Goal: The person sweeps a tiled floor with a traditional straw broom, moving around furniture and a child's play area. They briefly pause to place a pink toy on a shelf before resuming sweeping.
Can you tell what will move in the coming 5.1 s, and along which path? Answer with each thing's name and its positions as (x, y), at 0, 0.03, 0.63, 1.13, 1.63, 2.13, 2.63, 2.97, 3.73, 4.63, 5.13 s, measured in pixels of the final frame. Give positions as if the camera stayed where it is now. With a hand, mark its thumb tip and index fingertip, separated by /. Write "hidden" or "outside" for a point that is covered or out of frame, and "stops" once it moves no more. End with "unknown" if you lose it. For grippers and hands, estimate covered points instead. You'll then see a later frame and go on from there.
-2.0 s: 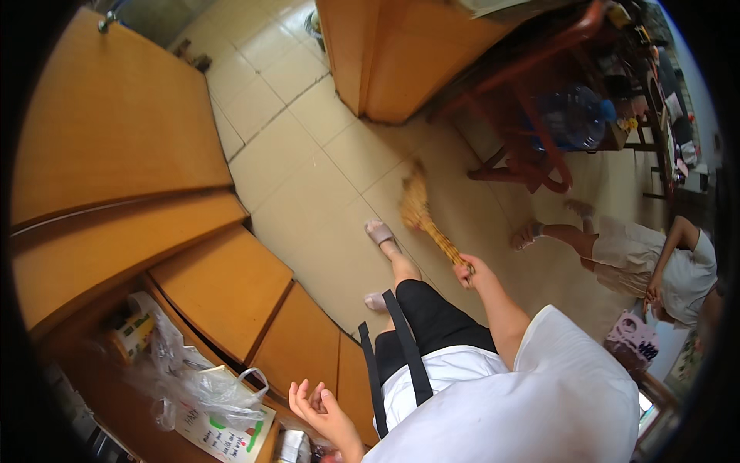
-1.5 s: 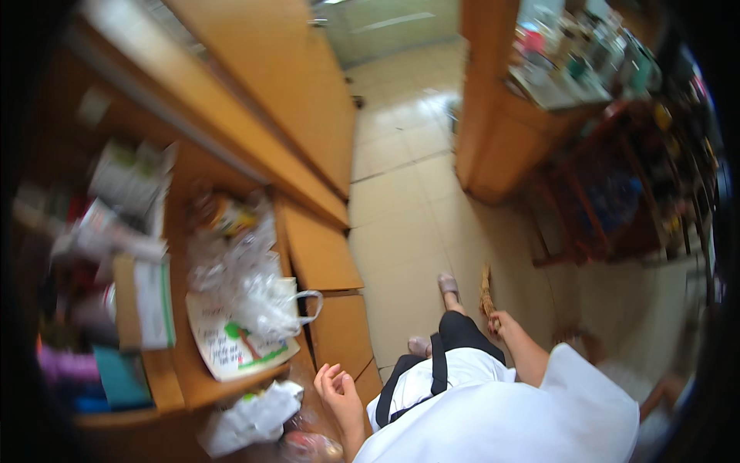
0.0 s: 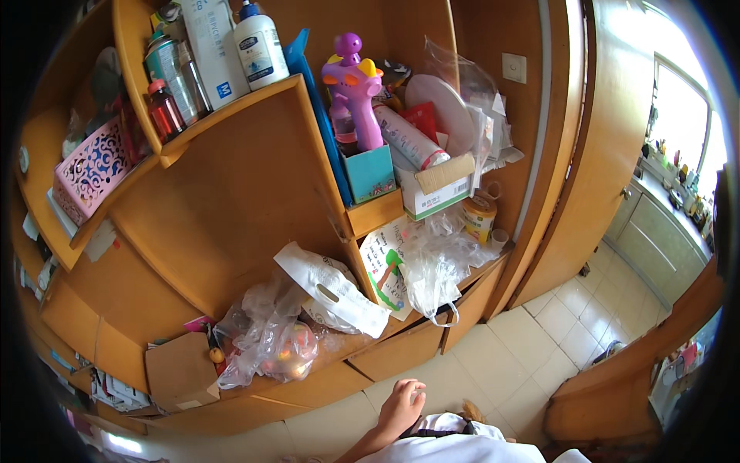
straw broom: hidden hidden (463, 409) (472, 416) (488, 418) (503, 419) (521, 361) (499, 363) (496, 393) (528, 391) (447, 393)
left hand: (423, 395)/(422, 386) (424, 395)/(423, 386) (423, 393)/(421, 385) (437, 369)/(439, 355) (620, 396)/(640, 370) (626, 406)/(637, 386) (583, 410)/(590, 388) (437, 448)/(439, 437) outside outside outside

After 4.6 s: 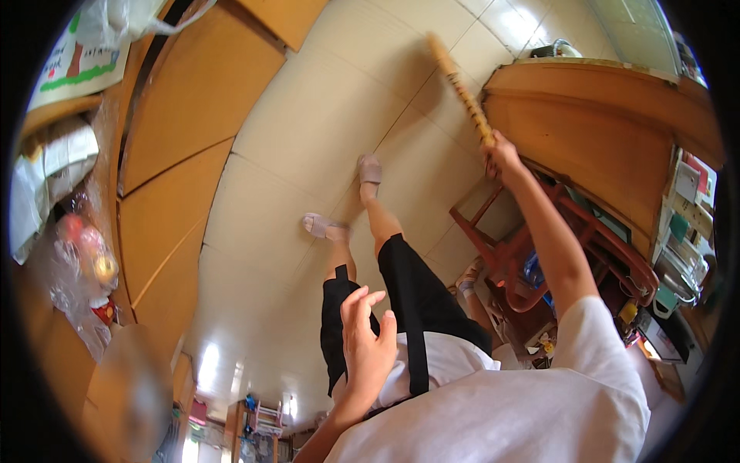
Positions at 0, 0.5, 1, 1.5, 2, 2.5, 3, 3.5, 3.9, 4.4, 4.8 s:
straw broom: (459, 88) (317, 114) (268, 260) (365, 255) (413, 261) (363, 240) (374, 239) (387, 231) (385, 210) (393, 210) (425, 240)
left hand: (386, 316)/(380, 299) (358, 345)/(350, 333) (320, 390)/(312, 384) (339, 400)/(335, 394) (318, 383)/(312, 376) (330, 365)/(318, 361) (333, 371)/(316, 370) (352, 399)/(354, 400) (355, 425)/(355, 425) (346, 426)/(345, 424) (348, 435)/(348, 433)
right hand: (482, 146)/(486, 136) (324, 168)/(331, 153) (308, 273)/(310, 268) (406, 283)/(406, 279) (434, 263)/(435, 268) (414, 255)/(422, 257) (419, 249)/(427, 250) (428, 243)/(435, 247) (417, 233)/(425, 234) (431, 237)/(436, 238) (450, 253)/(457, 255)

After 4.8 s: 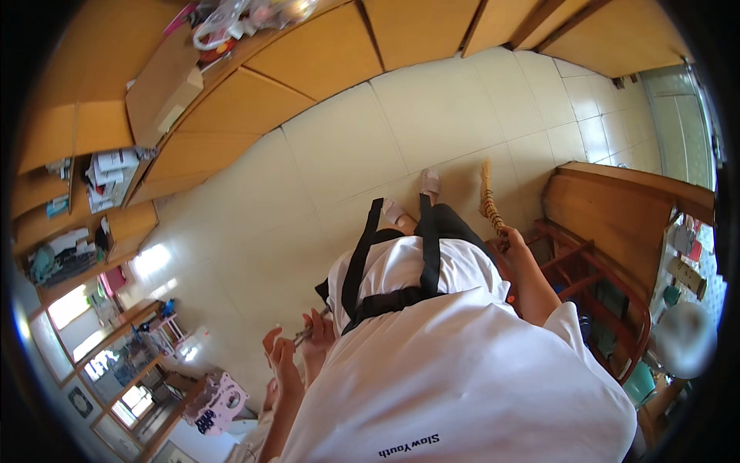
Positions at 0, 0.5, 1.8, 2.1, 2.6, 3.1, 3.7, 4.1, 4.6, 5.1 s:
straw broom: (489, 205) (470, 221) (501, 202) (521, 202) (482, 207) (500, 128) (534, 115) (565, 93) (519, 102) (565, 135)
left hand: (303, 343)/(304, 340) (294, 343)/(295, 339) (434, 301)/(435, 292) (428, 300)/(424, 294) (340, 296)/(339, 287) (351, 223)/(348, 215) (474, 124)/(467, 121) (477, 127)/(470, 125) (465, 152)/(459, 149) (483, 135)/(479, 134)
right hand: (501, 226)/(504, 231) (496, 239)/(499, 245) (486, 238)/(485, 237) (516, 252)/(515, 250) (457, 231)/(457, 237) (491, 171)/(491, 171) (529, 144)/(529, 144) (573, 129)/(573, 128) (506, 132)/(516, 128) (542, 152)/(549, 155)

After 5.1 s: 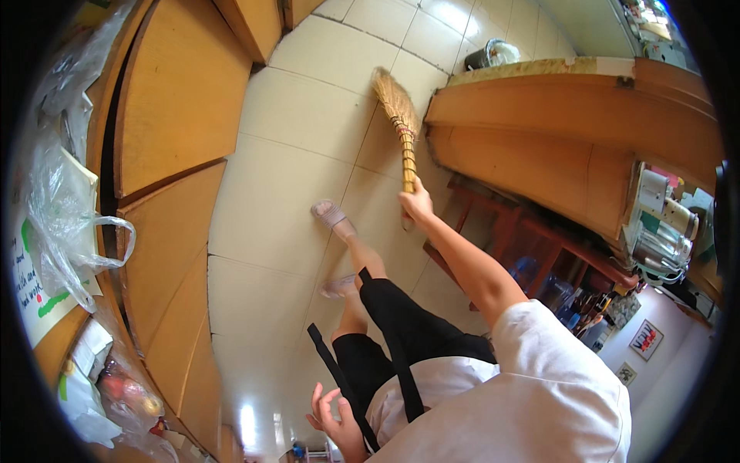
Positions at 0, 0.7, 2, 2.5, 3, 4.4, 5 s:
straw broom: (405, 133) (358, 96) (271, 347) (252, 376) (271, 385) (317, 403) (267, 421)
left hand: (344, 403)/(340, 397) (346, 402)/(342, 395) (374, 428)/(371, 423) (367, 438)/(363, 434) (355, 445)/(352, 441) (387, 433)/(385, 429) (364, 442)/(363, 439)
right hand: (398, 199)/(408, 178) (391, 163)/(391, 145) (312, 359)/(310, 351) (284, 374)/(277, 364) (285, 381)/(276, 370) (344, 403)/(341, 399) (276, 418)/(270, 413)

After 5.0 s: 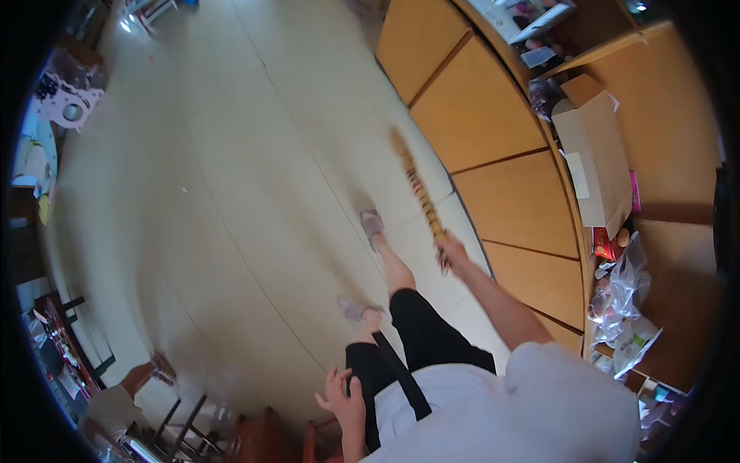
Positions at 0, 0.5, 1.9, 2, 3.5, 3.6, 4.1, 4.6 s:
straw broom: (416, 185) (323, 180) (391, 153) (400, 144) (315, 6) outside (258, 27) (298, 24)
left hand: (357, 381)/(351, 374) (385, 323)/(377, 317) (381, 212)/(357, 200) (370, 239)/(350, 231) (232, 90)/(233, 98) (245, 95)/(246, 103) (374, 74)/(374, 85) (381, 108)/(375, 115)
right hand: (434, 243)/(437, 235) (361, 213)/(361, 209) (411, 173)/(421, 173) (418, 169)/(426, 169) (349, 8)/(351, 14) outside/(357, 4) (270, 42)/(273, 41) (341, 14)/(346, 22)

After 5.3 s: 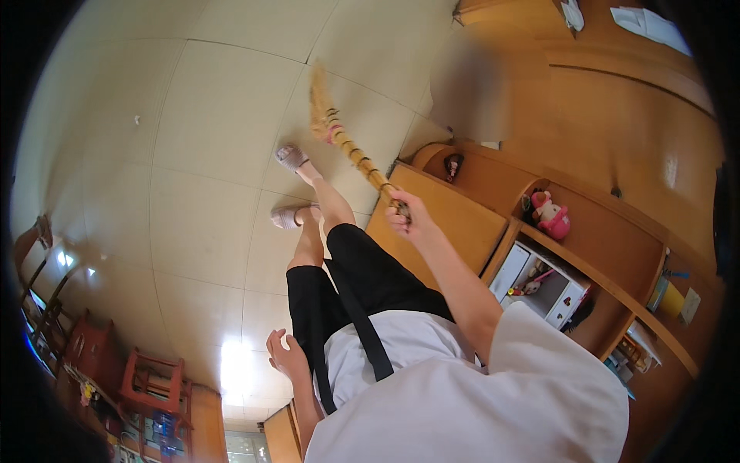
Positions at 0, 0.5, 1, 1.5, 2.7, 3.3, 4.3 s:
straw broom: (340, 137) (372, 144) (211, 122) (262, 278) (183, 279) (199, 341) (206, 365)
left hand: (287, 339)/(283, 333) (303, 336)/(299, 330) (324, 317)/(318, 311) (346, 314)/(341, 311) (307, 329)/(302, 326) (273, 350)/(269, 347) (228, 378)/(226, 376)
right hand: (392, 192)/(394, 197) (365, 165)/(370, 176) (261, 167)/(270, 176) (305, 277)/(304, 272) (184, 248)/(190, 246) (208, 331)/(209, 328) (208, 353)/(205, 346)

